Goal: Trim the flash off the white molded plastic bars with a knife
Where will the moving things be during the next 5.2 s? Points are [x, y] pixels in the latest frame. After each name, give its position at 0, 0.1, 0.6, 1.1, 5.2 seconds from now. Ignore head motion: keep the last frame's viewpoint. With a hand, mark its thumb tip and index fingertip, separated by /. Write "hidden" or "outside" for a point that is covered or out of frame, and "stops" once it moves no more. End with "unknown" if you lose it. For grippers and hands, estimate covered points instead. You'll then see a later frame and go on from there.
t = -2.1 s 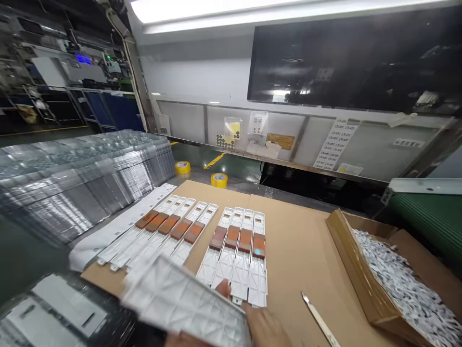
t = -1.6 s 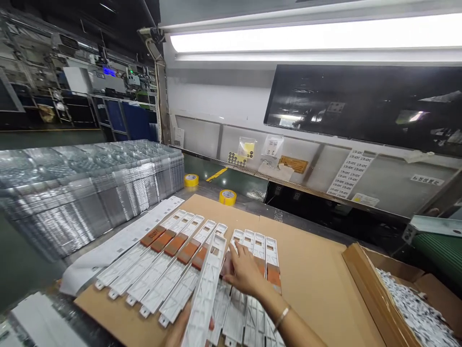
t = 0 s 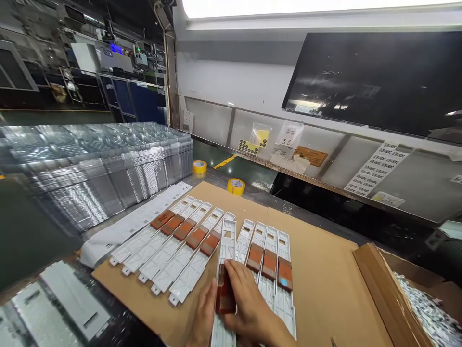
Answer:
white ribbed plastic bar: [226, 287] [225, 288] [227, 295] [214, 304] hidden
dark red-brown block: [226, 291] [226, 292] [222, 316] [214, 319] hidden
left hand: [218, 281]/[219, 275] [222, 288]/[224, 275] [228, 334]/[223, 306] [212, 329]/[213, 311] unknown
right hand: [233, 316]/[223, 264] [228, 324]/[223, 266] [235, 273]/[236, 258] [231, 276]/[226, 262] outside

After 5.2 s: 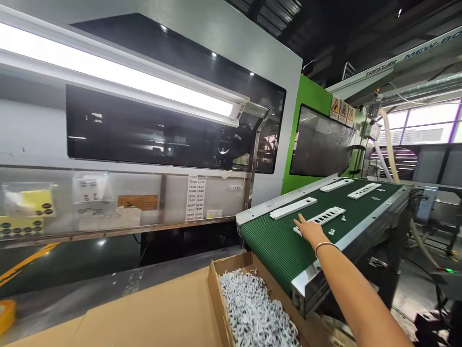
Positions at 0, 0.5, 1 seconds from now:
white slotted plastic bar: [321, 218] [227, 273] outside
right hand: [296, 231]/[297, 224] [237, 339]/[219, 337] outside

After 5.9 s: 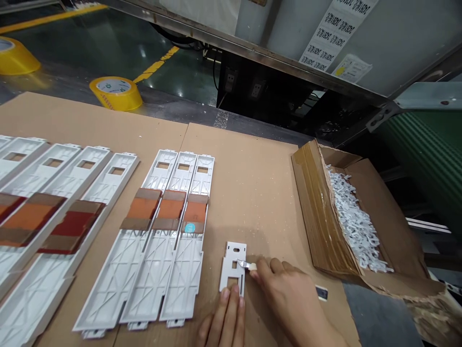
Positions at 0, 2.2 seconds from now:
small trimming knife: [249, 266] [284, 304]
left hand: [238, 325]/[244, 299] [230, 332]/[243, 310]
right hand: [259, 270]/[263, 272] [284, 309]/[266, 284]

